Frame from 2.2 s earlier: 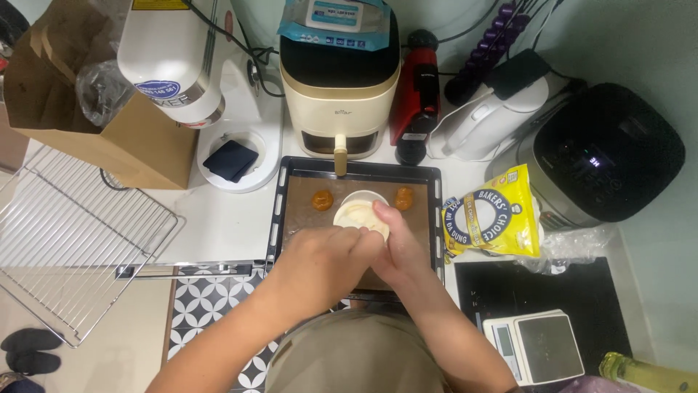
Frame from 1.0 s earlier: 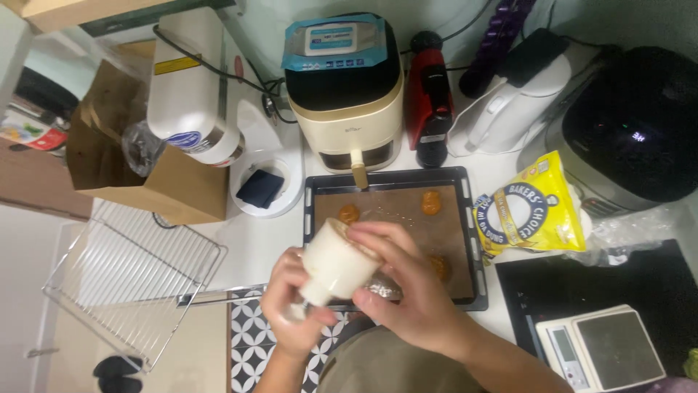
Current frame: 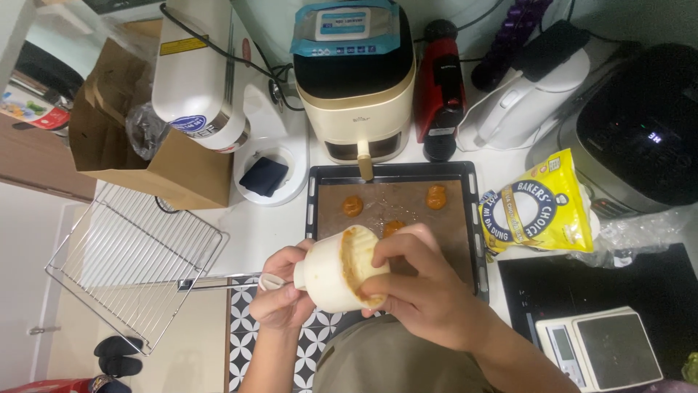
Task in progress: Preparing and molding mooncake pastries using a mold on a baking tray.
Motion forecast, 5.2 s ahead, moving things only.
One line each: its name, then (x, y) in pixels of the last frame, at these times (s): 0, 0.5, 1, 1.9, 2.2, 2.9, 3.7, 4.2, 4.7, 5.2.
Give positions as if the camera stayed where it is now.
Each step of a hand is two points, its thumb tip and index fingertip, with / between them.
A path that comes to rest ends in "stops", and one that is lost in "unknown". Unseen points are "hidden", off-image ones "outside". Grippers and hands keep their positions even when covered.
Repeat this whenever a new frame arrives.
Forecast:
cream plastic mooncake mold: (333, 272) (317, 221) (331, 262) (332, 250) stops
golden-brown dough ball: (394, 228) (394, 228) (385, 232) (383, 229) (379, 232) (399, 250) (410, 250) (419, 271) (398, 235) (399, 252)
left hand: (289, 292)/(306, 266) (281, 251)/(298, 222) (329, 259)/(325, 251) (397, 249)/(378, 203) (380, 235)/(373, 197) (410, 272)/(394, 208) (421, 301)/(389, 206) (414, 252)/(405, 215) (410, 238)/(388, 194) (430, 260)/(415, 204)
right hand: (366, 308)/(369, 286) (371, 230)/(378, 212) (389, 239)/(391, 224) (412, 190)/(346, 192) (398, 196)/(344, 201) (414, 201)/(350, 212) (417, 209)/(384, 227) (422, 195)/(345, 203) (395, 207)/(355, 201) (405, 201)/(350, 202)

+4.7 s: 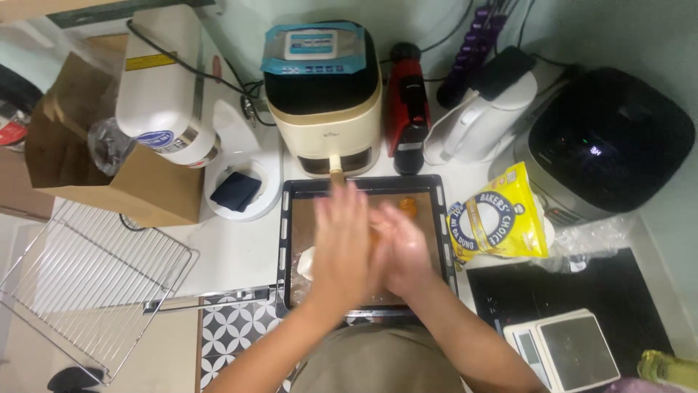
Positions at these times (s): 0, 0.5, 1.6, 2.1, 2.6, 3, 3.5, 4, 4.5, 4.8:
golden-brown dough ball: (373, 240) (379, 259) (383, 270) (380, 270) (368, 273) (355, 279) (376, 270) (352, 265) (368, 287) (367, 272)
left hand: (390, 243)/(367, 200) (409, 265)/(392, 210) (386, 279)/(372, 227) (403, 289)/(350, 213) (393, 287)/(364, 227) (383, 272)/(357, 234) (393, 284)/(367, 222) (378, 283)/(365, 236) (384, 270)/(380, 263) (387, 266)/(382, 245)
right hand: (375, 213)/(337, 208) (386, 207)/(332, 209) (412, 204)/(348, 194) (413, 212)/(336, 204) (407, 210)/(338, 215) (404, 213)/(330, 218) (390, 211)/(342, 220) (393, 211)/(341, 229) (389, 208)/(318, 220) (388, 207)/(321, 219)

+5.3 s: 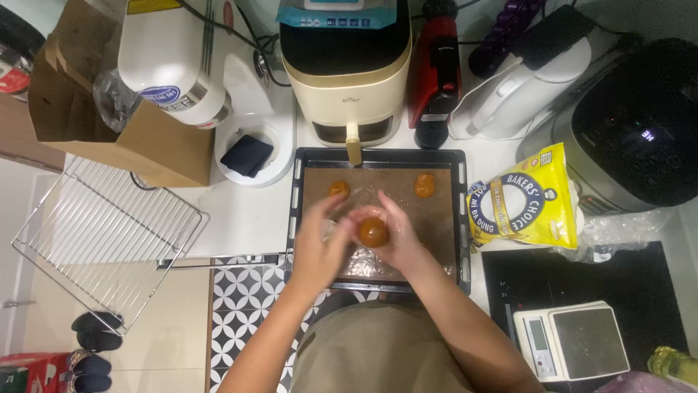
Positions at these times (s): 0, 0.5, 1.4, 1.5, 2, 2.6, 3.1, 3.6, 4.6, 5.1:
cream plastic mooncake mold: (328, 231) (313, 235) (321, 213) (328, 210) (340, 215) (354, 219) (355, 221) (357, 220) stops
golden-brown dough ball: (372, 231) (365, 237) (344, 226) (347, 226) hidden hidden hidden hidden hidden hidden
left hand: (360, 233)/(340, 198) (306, 216)/(297, 227) (301, 205)/(292, 227) (311, 202)/(299, 220) (335, 210)/(323, 215) (349, 208)/(342, 217) (348, 208)/(346, 210) (349, 209)/(344, 220) (344, 211)/(340, 225) (344, 213)/(340, 227)
right hand: (387, 192)/(354, 211) (359, 217)/(359, 227) (338, 245)/(337, 214) (340, 243)/(340, 214) (345, 241)/(347, 214) (340, 253)/(343, 211) (343, 248)/(343, 222) stops

